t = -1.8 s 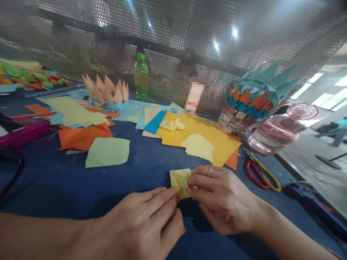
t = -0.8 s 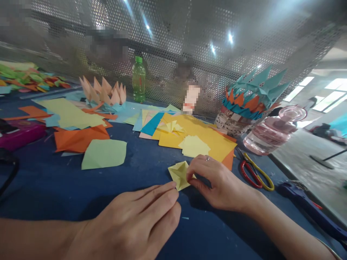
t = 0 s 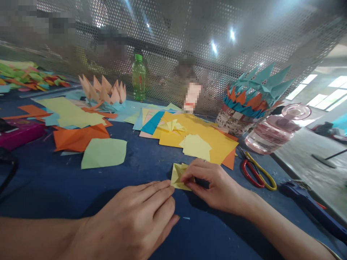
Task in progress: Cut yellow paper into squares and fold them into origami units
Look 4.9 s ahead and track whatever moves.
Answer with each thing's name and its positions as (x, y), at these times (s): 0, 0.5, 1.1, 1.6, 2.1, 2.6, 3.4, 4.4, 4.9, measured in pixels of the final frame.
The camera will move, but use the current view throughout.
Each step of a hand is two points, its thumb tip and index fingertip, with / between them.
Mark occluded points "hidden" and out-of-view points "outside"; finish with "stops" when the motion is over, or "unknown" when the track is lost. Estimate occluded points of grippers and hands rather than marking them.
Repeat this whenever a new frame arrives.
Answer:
folded yellow origami unit: (181, 177) (180, 176) (181, 175) (181, 175) (183, 177) (182, 174) (182, 174) (185, 175) (188, 176)
left hand: (176, 216)/(178, 203) (177, 213)/(181, 200) (184, 221)/(185, 197) (182, 222)/(180, 203) (178, 220)/(181, 202) (177, 219)/(182, 198) (179, 215)/(183, 196) (184, 226)/(183, 197) (181, 220)/(186, 201)
right hand: (190, 182)/(183, 186) (194, 186)/(185, 193) (195, 188)/(185, 194) (194, 188)/(186, 193) (202, 178)/(192, 178) (189, 181)/(185, 184) (197, 184)/(189, 192) (205, 186)/(196, 198) (197, 164)/(192, 163)

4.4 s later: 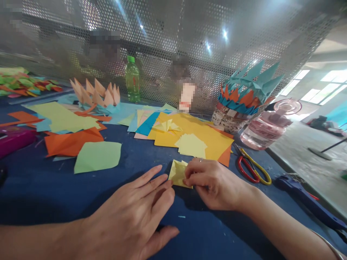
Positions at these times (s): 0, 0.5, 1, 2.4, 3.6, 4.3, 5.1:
folded yellow origami unit: (179, 174) (182, 175) (178, 174) (184, 155) (184, 155) (185, 151) (187, 152)
left hand: (178, 224)/(177, 196) (174, 219)/(179, 200) (177, 159)/(175, 160) (184, 154)/(178, 157) (185, 151)/(176, 158) (181, 150)/(181, 147) (181, 153)/(182, 149)
right hand: (200, 184)/(191, 196) (191, 163)/(187, 162) (186, 169)/(189, 167) (190, 157)/(192, 161) (193, 154)/(192, 153) (192, 156)/(189, 147) (192, 151)/(193, 154)

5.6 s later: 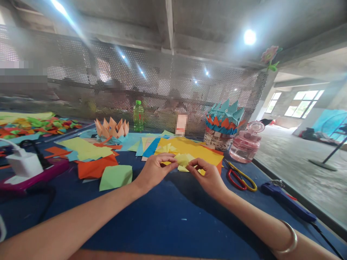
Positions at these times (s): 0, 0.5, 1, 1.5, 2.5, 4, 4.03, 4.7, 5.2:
left hand: (178, 164)/(179, 163) (179, 164)/(179, 165) (178, 165)/(177, 166) (178, 166)/(177, 166) (178, 165)/(176, 161) (180, 168)/(179, 169) (180, 168)/(179, 169) (180, 165)/(177, 174) (181, 168)/(179, 175)
right hand: (188, 166)/(188, 169) (189, 166)/(189, 167) (187, 167)/(188, 169) (189, 166)/(193, 169) (189, 166)/(187, 167) (185, 172)/(185, 174) (185, 172)/(184, 174) (188, 168)/(185, 170) (186, 169)/(185, 172)

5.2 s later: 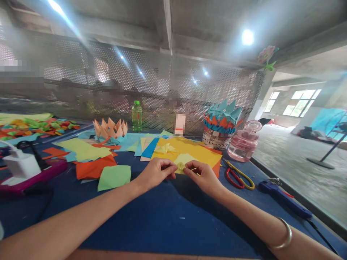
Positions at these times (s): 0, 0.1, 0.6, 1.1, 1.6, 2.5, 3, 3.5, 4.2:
left hand: (179, 167)/(177, 175) (180, 168)/(178, 174) (181, 171)/(177, 175) (183, 173)/(174, 178) (182, 175)/(176, 179) (178, 168)/(178, 176) (179, 170)/(179, 168) (183, 175)/(180, 167) (182, 173)/(182, 173)
right hand: (184, 169)/(183, 171) (184, 169)/(184, 172) (182, 173)/(182, 176) (184, 169)/(185, 173) (181, 175)/(191, 182) (186, 171)/(183, 174) (184, 170)/(185, 166) (184, 171)/(185, 169) (185, 171)/(180, 168)

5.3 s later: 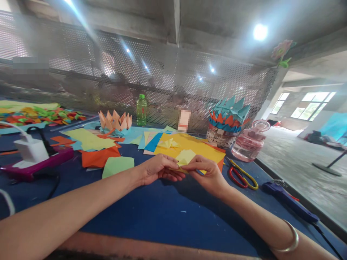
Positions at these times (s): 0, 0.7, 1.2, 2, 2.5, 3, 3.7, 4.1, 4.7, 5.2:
folded yellow origami unit: (183, 167) (186, 164) (185, 169) (186, 168) (185, 168) (184, 165) (184, 164) (183, 161) (189, 135) (187, 143)
left hand: (180, 169)/(183, 171) (188, 164)/(183, 170) (189, 167)/(184, 173) (185, 164)/(182, 171) (187, 168)/(183, 175) (184, 163)/(182, 170) (184, 164)/(175, 172) (183, 159)/(172, 170) (180, 157)/(166, 172) (180, 159)/(169, 172)
right hand: (188, 169)/(181, 169) (192, 161)/(188, 163) (185, 165)/(189, 174) (186, 165)/(192, 176) (183, 172)/(194, 179) (185, 167)/(190, 172) (187, 164)/(190, 169) (187, 161)/(190, 166) (192, 135)/(194, 141) (191, 144)/(192, 144)

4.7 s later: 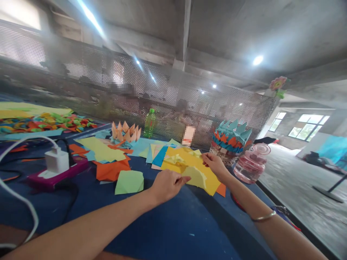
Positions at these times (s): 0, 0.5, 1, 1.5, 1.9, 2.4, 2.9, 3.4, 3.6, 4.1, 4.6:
folded yellow origami unit: (197, 153) (193, 160) (193, 160) (193, 160) (193, 160) hidden hidden hidden hidden hidden hidden
pale yellow paper square: (195, 177) (195, 177) (196, 177) (198, 180) (200, 182) (194, 179) (187, 177) (190, 186) (189, 183) (189, 185) (188, 181)
left hand: (191, 176)/(176, 190) (190, 178)/(178, 189) (190, 179)/(178, 187) (188, 176)/(177, 187) (188, 177)/(179, 187) (188, 170)/(184, 165) (186, 171)/(184, 169) (189, 177)/(187, 175) (187, 174)/(186, 172) (188, 176)/(186, 173) (188, 172)/(186, 167)
right hand: (200, 154)/(201, 159) (197, 161)/(197, 160) (196, 176)/(198, 171) (203, 171)/(202, 173) (205, 170)/(205, 172) (201, 168)/(201, 171) (200, 171)/(198, 166) (197, 177)/(191, 174) (195, 179)/(191, 179) (200, 181)/(190, 175) (195, 181)/(189, 175)

